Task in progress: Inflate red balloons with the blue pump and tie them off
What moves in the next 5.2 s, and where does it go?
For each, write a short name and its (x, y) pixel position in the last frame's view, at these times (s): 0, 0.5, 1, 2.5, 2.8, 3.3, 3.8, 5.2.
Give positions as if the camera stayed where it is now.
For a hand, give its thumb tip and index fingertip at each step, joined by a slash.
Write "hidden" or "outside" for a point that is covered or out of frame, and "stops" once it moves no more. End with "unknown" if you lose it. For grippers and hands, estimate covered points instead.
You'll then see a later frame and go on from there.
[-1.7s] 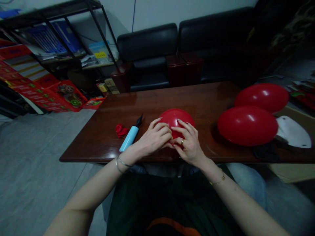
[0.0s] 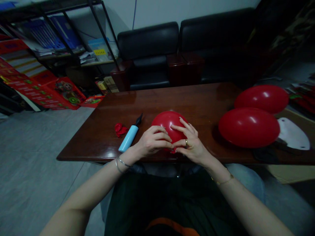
inflated red balloon: (169, 127) (169, 127) (169, 127) (191, 117) (198, 100) (216, 93) (220, 96) (227, 100)
left hand: (169, 147)/(172, 147) (170, 147)/(173, 146) (169, 153)/(171, 152) (180, 131)/(183, 129) (197, 117)/(200, 118) (213, 110)/(218, 110) (215, 111)/(220, 111) (217, 122)/(220, 115)
right hand: (173, 148)/(171, 147) (172, 149)/(170, 147) (174, 145)/(173, 148) (190, 136)/(193, 118) (210, 118)/(210, 99) (227, 107)/(233, 86) (228, 108)/(234, 89) (225, 112)/(224, 102)

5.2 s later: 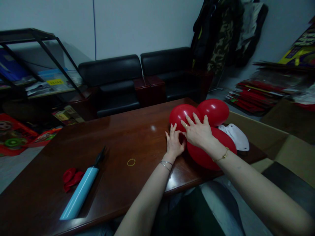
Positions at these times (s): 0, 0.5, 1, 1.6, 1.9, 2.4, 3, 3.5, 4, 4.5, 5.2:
inflated red balloon: (184, 119) (182, 119) (180, 120) (181, 120) (186, 119) (186, 118) (182, 119) (180, 119) (176, 121) (172, 124) (172, 125)
left hand: (183, 140)/(183, 133) (177, 132)/(172, 122) (176, 131)/(168, 121) (175, 126)/(166, 118) (181, 127)/(171, 119) (180, 128)/(172, 120) (176, 129)/(168, 122) unknown

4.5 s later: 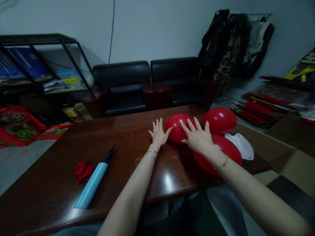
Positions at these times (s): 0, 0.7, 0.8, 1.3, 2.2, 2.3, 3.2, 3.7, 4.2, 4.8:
inflated red balloon: (179, 128) (179, 129) (182, 128) (186, 125) stops
right hand: (183, 138)/(182, 123) (183, 142)/(178, 128) (186, 143)/(181, 128) (196, 142)/(198, 126) (186, 151)/(189, 131) (183, 152)/(186, 132) (163, 159)/(162, 140) (122, 184)/(123, 162) (93, 184)/(95, 164) (95, 181)/(97, 165)

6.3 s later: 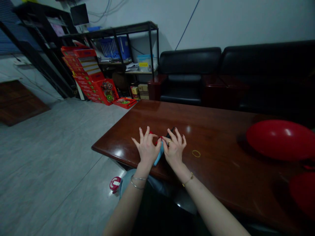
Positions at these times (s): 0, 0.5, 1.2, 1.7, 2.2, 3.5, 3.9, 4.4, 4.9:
blue hand pump: (160, 151) (160, 151) (164, 147) (178, 152) (182, 149) (196, 173) (196, 175) (197, 177) (202, 177)
small red balloon: (160, 139) (159, 148) (145, 134) (159, 141) (166, 145) (169, 147) (169, 149) (169, 151) (172, 160)
left hand: (158, 139)/(158, 139) (158, 148)/(158, 150) (146, 136)/(146, 138) (160, 141)/(160, 142) (165, 144)/(164, 146) (171, 150)/(171, 150) (169, 152)/(169, 151) (170, 152)/(174, 148) (175, 161)/(177, 160)
right hand: (163, 140)/(161, 138) (162, 147)/(160, 148) (149, 156)/(155, 150) (176, 159)/(182, 144) (180, 153)/(188, 149) (200, 179)/(204, 175) (199, 182)/(203, 177) (199, 184)/(204, 179) (206, 182)/(207, 175)

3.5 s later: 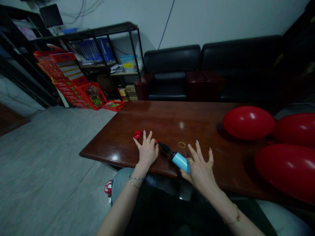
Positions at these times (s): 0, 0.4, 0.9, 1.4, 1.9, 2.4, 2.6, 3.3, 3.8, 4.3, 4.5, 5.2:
blue hand pump: (180, 162) (181, 164) (182, 166) (187, 165) (189, 165) (191, 165) (191, 165) (197, 163) (201, 163) (205, 165) (207, 167) (207, 167)
small red balloon: (156, 143) (155, 145) (156, 146) (159, 154) (161, 155) (163, 156) (164, 156) (156, 148) (150, 143) (149, 139) (149, 140) (150, 143)
left hand: (156, 145)/(157, 145) (156, 147)/(155, 146) (157, 147)/(160, 143) (162, 154)/(163, 153) (166, 159)/(165, 156) (168, 158)/(167, 155) (168, 156)/(166, 153) (163, 151)/(162, 151) (169, 149)/(168, 150) (167, 148)/(167, 148) (167, 148)/(167, 148) (160, 146)/(162, 148)
right hand: (183, 166)/(187, 162) (183, 169)/(186, 164) (183, 171)/(187, 166) (189, 169)/(189, 162) (191, 167)/(189, 160) (196, 165)/(196, 158) (199, 166)/(196, 160) (204, 164)/(204, 159) (205, 163)/(205, 160) (209, 167)/(211, 164) (211, 168)/(215, 166) (212, 169)/(215, 167)

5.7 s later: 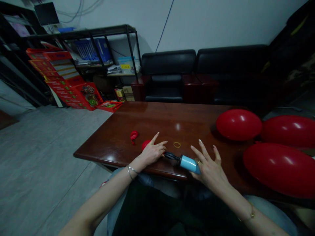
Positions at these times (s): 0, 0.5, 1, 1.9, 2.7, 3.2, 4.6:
blue hand pump: (188, 164) (203, 170) (188, 168) (193, 166) (190, 166) (206, 168) (199, 167)
small red balloon: (147, 146) (142, 144) (146, 146) (148, 144) (146, 146) (142, 139) (153, 134)
left hand: (166, 153)/(165, 154) (160, 151)/(160, 152) (164, 154)/(163, 155) (168, 153)/(165, 153) (168, 155)/(166, 155) (162, 148)/(161, 149) (171, 145)/(170, 147)
right hand: (192, 166)/(196, 166) (210, 173)/(211, 172) (193, 171)/(196, 168) (197, 168)/(201, 164) (194, 169)/(199, 166) (211, 172)/(215, 170) (203, 171)/(209, 168)

